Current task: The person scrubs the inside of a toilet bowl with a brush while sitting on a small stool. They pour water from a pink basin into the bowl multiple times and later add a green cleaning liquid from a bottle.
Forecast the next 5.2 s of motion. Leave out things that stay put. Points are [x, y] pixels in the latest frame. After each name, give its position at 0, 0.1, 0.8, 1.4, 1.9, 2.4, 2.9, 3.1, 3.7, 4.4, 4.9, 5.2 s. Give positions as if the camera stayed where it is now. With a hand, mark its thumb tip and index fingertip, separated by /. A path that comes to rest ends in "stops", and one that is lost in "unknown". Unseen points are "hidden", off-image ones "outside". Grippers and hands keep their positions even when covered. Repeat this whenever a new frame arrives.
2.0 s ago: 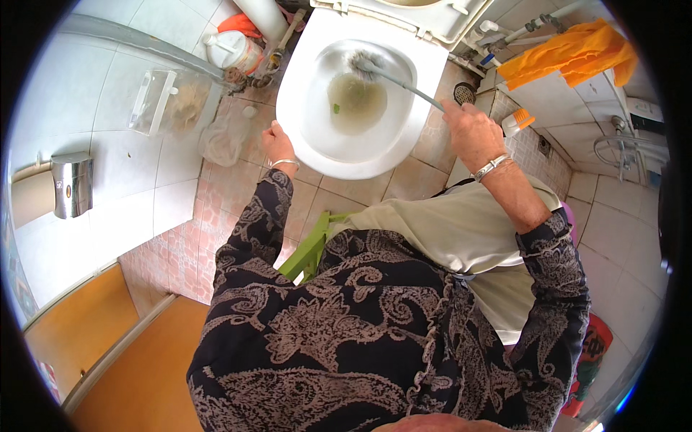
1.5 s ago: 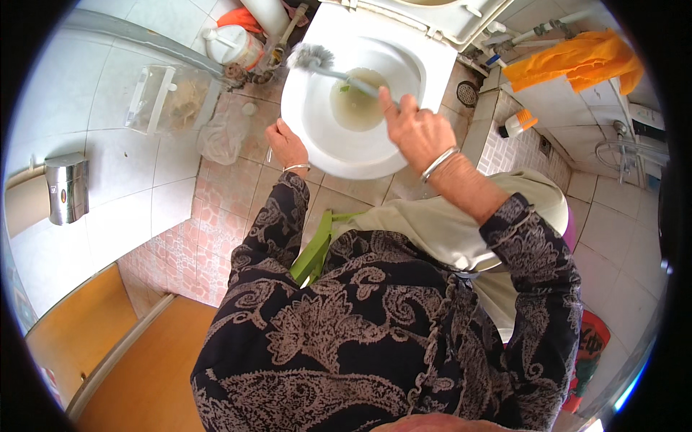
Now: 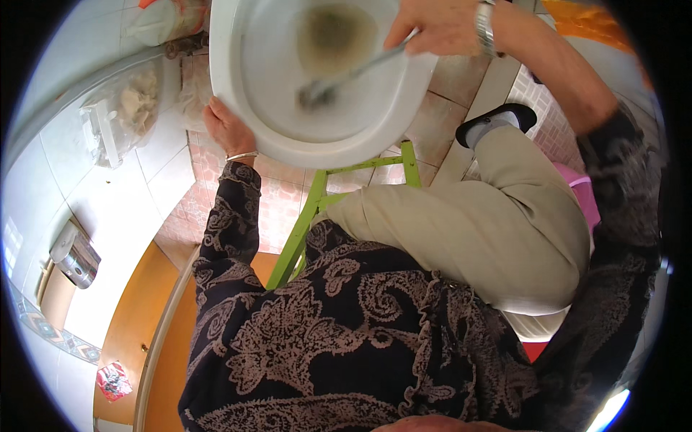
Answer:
grey toilet brush: [355, 73] [364, 25] [375, 129] [307, 104] [370, 104] [314, 148] [365, 69] [366, 138] [310, 67] [334, 118] [318, 112] [301, 92]
right hand: [413, 45]/[401, 39] [431, 38]/[413, 25] [443, 128]/[418, 121] [377, 120]/[365, 113] [443, 133]/[429, 124] [362, 170]/[357, 163] [429, 86]/[427, 85] [434, 149]/[430, 147] [384, 87]/[362, 72] [404, 98]/[380, 99] [395, 121]/[367, 115] [377, 106]/[361, 101]

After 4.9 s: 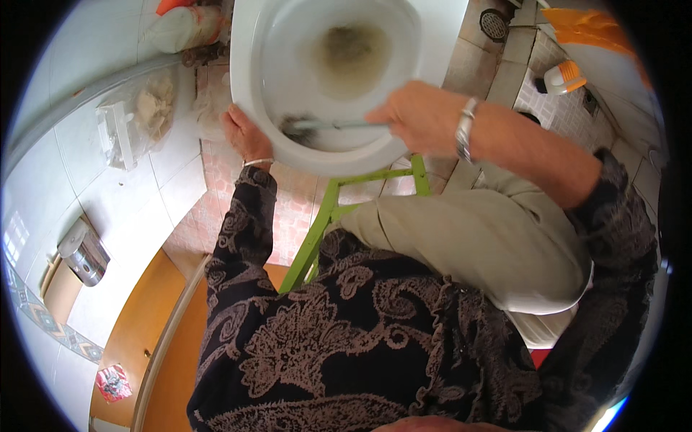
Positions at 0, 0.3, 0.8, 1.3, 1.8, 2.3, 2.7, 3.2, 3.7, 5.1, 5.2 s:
grey toilet brush: [335, 125] [319, 106] [340, 132] [355, 20] [318, 40] [372, 77] [353, 140] [337, 121] [381, 75] [326, 131] [331, 127]
left hand: [234, 107]/[245, 115] [232, 106]/[241, 114] [234, 108]/[244, 117] [235, 107]/[245, 113] [233, 107]/[242, 112] [228, 114]/[239, 116] [227, 116]/[238, 119] [227, 116]/[239, 119] [229, 113]/[236, 113] [283, 159]/[286, 143] [291, 153]/[294, 136]
right hand: [410, 134]/[382, 128] [392, 120]/[376, 114] [401, 164]/[382, 151] [430, 51]/[409, 36] [433, 63]/[402, 45] [441, 100]/[423, 87] [426, 142]/[420, 140] [406, 156]/[387, 134] [443, 96]/[441, 92] [637, 217]/[636, 206] [637, 216]/[636, 206]

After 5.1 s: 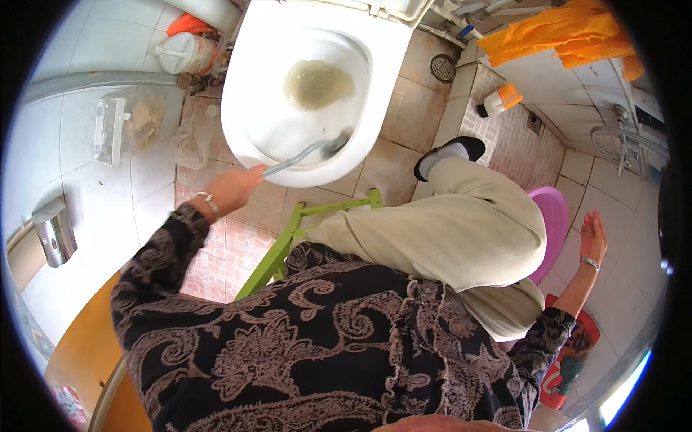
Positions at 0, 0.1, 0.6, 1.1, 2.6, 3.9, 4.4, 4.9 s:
grey toilet brush: [301, 157] [305, 153] [313, 94] [296, 98] [300, 78] [274, 58] [252, 74] [277, 125]
left hand: [260, 178]/[264, 164] [267, 172]/[272, 158] [288, 129]/[284, 124] [271, 115]/[270, 108] [284, 111]/[282, 104] [239, 85]/[241, 75] [224, 111]/[222, 96] [249, 146]/[258, 128]
right hand: [597, 218]/[594, 210] [597, 220]/[595, 212] [583, 215]/[580, 210] [572, 203]/[566, 197] [560, 197]/[553, 191] [545, 202]/[540, 195] [542, 199]/[538, 191] [542, 210]/[537, 204]

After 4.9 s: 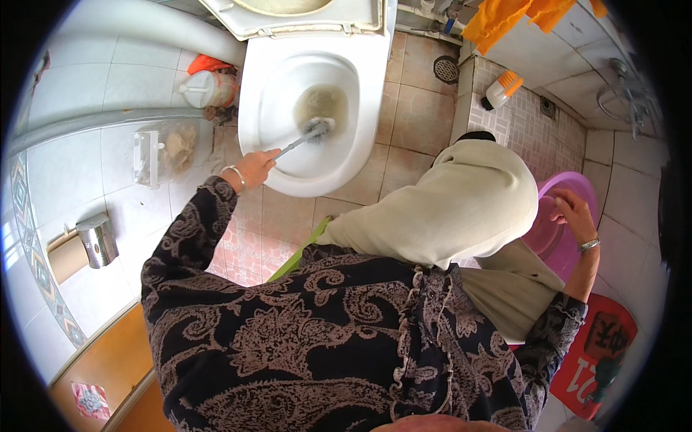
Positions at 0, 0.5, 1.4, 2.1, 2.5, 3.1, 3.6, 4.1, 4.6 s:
grey toilet brush: [296, 143] [309, 122] [296, 125] [310, 120] [313, 119] [322, 137] [313, 125] [295, 113] [286, 130]
left hand: [272, 163]/[279, 147] [293, 147]/[294, 140] [274, 150]/[274, 139] [291, 145]/[289, 141] [300, 141]/[297, 141] [305, 172]/[303, 166] [311, 155]/[305, 145] [288, 159]/[284, 148] [250, 162]/[261, 138]

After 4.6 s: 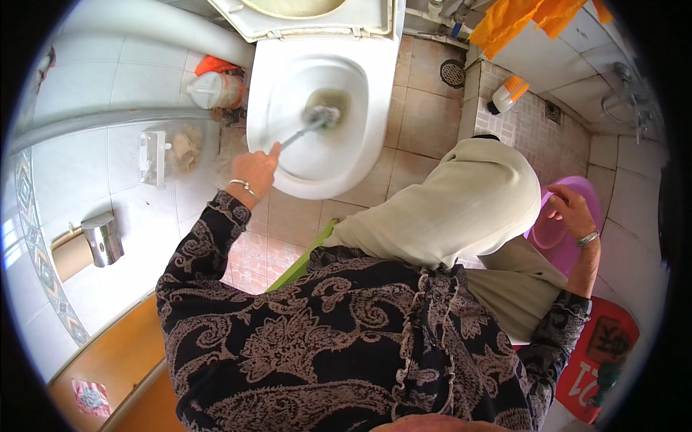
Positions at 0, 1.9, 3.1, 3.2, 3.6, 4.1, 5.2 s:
grey toilet brush: [299, 133] [316, 129] [314, 129] [310, 136] [308, 138] [320, 122] [278, 131]
left hand: [264, 164]/[275, 141] [297, 157]/[297, 150] [291, 158]/[290, 153] [281, 165]/[280, 159] [279, 163]/[281, 158] [300, 143]/[298, 142] [249, 162]/[251, 150]

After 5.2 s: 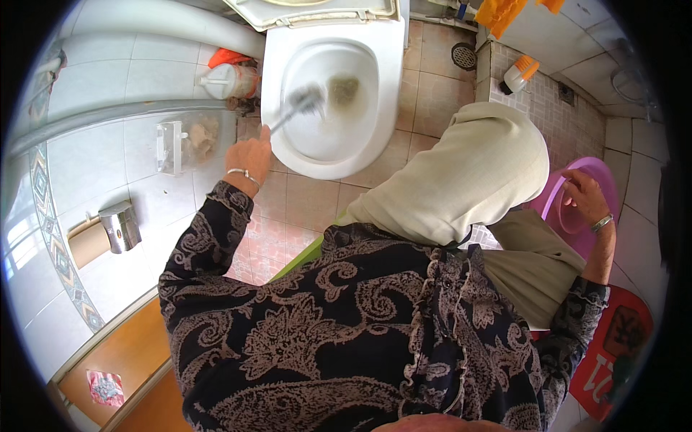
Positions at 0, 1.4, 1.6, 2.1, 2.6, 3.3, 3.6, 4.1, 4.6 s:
grey toilet brush: [288, 117] [320, 131] [327, 116] [321, 119] [312, 138] [521, 93] [497, 86] [456, 73] [456, 73]
left hand: [260, 148]/[262, 136] [296, 150]/[294, 148] [302, 153]/[300, 149] [295, 155]/[295, 148] [286, 166]/[285, 159] [485, 92]/[487, 89] [485, 91]/[485, 83] [498, 80]/[500, 67] [374, 88]/[378, 77]
right hand: [567, 183]/[564, 175] [576, 190]/[572, 181] [584, 197]/[580, 192] [577, 198]/[573, 196] [575, 193]/[572, 191] [585, 185]/[582, 184] [585, 204]/[583, 197] [587, 200]/[583, 193] [587, 198]/[583, 192]

